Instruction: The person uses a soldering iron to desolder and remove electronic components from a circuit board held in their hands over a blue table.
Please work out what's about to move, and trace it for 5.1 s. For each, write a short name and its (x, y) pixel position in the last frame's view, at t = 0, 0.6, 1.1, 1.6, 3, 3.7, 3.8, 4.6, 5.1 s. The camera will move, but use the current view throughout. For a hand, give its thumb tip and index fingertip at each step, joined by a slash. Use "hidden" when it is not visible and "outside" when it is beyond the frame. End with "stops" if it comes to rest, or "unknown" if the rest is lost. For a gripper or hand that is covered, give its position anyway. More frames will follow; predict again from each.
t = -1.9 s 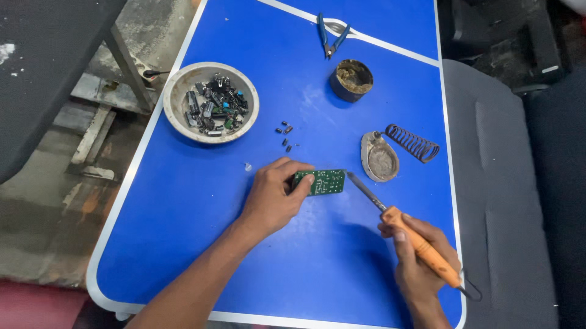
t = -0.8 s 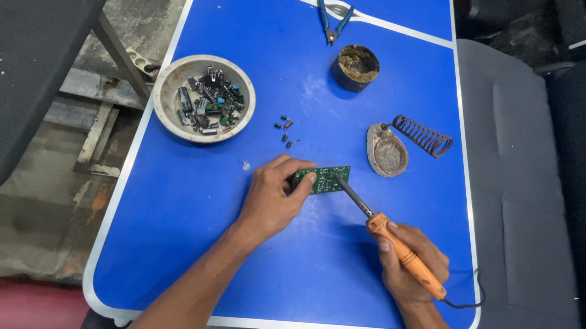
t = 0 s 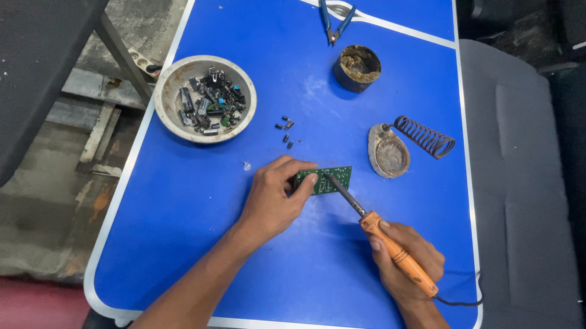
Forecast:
orange-handled soldering iron: (380, 233) (385, 228) (383, 230) (382, 233) (381, 233) (379, 235) (378, 236) (366, 242) (361, 245)
right hand: (375, 237)/(383, 228) (382, 229)/(390, 218) (379, 231)/(388, 219) (378, 233)/(386, 221) (377, 233)/(387, 223) (376, 234)/(385, 225) (375, 235)/(383, 226) (356, 244)/(365, 237) (348, 247)/(359, 239)

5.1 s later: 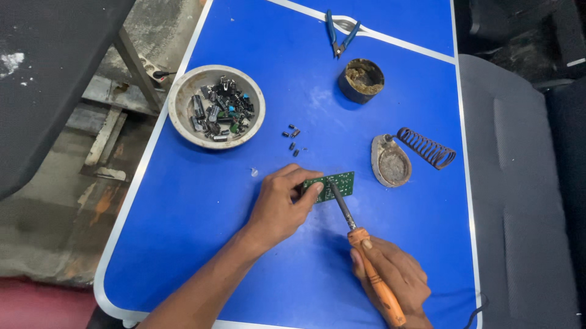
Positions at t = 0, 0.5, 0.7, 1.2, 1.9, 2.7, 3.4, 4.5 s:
orange-handled soldering iron: (364, 250) (370, 248) (372, 247) (372, 248) (378, 247) (376, 244) (377, 242) (381, 241)
right hand: (352, 252)/(363, 245) (360, 249)/(374, 242) (364, 247)/(377, 240) (364, 248)/(377, 241) (370, 246)/(379, 239) (371, 245)/(378, 237) (373, 243)/(379, 234) (378, 244)/(383, 234)

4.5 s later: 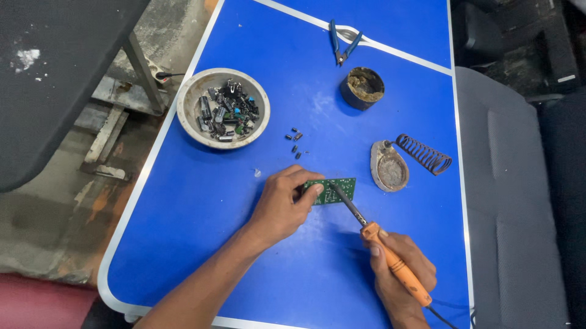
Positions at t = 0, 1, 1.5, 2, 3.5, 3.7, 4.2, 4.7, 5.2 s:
orange-handled soldering iron: (379, 242) (387, 242) (395, 243) (395, 243) (397, 237) stops
right hand: (376, 245)/(381, 235) (384, 242)/(389, 234) (392, 241)/(395, 231) stops

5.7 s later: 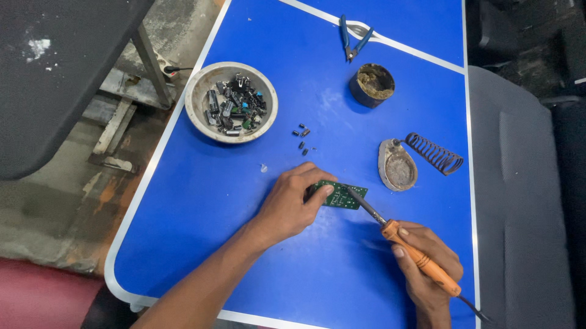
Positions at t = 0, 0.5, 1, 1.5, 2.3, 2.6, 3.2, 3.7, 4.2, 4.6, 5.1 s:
orange-handled soldering iron: (402, 240) (392, 246) (384, 250) (375, 253) (368, 256) (363, 258) (362, 258) (364, 260) (364, 259) (363, 258) (372, 261)
right hand: (396, 246)/(401, 234) (386, 249)/(390, 241) (376, 253)/(380, 245) (365, 256)/(369, 248) (359, 259)/(366, 252) (354, 260)/(359, 253) (353, 260)/(358, 254) (355, 261)/(359, 255) (354, 261)/(358, 253) (353, 260)/(359, 253) (365, 260)/(371, 251)

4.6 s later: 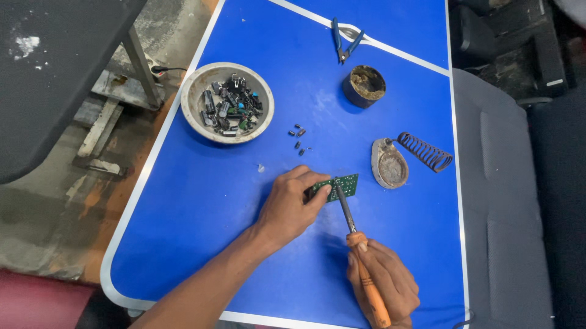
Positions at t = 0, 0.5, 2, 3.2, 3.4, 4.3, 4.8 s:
orange-handled soldering iron: (362, 253) (370, 256) (372, 251) stops
right hand: (351, 256)/(357, 249) (364, 255)/(369, 247) (367, 253)/(374, 246) (366, 251)/(372, 244) (367, 250)/(374, 242) (365, 251)/(369, 244) (369, 250)/(376, 241)

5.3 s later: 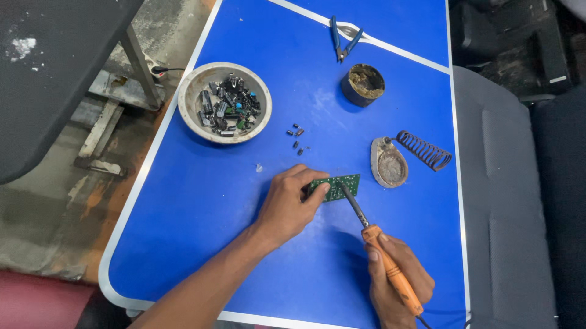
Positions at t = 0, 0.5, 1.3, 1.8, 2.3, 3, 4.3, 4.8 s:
right hand: (374, 250)/(380, 238) (373, 250)/(380, 239) (367, 252)/(372, 243) (363, 252)/(368, 248) (363, 252)/(368, 246) (364, 252)/(368, 246) (374, 248)/(378, 238) (364, 251)/(368, 241)

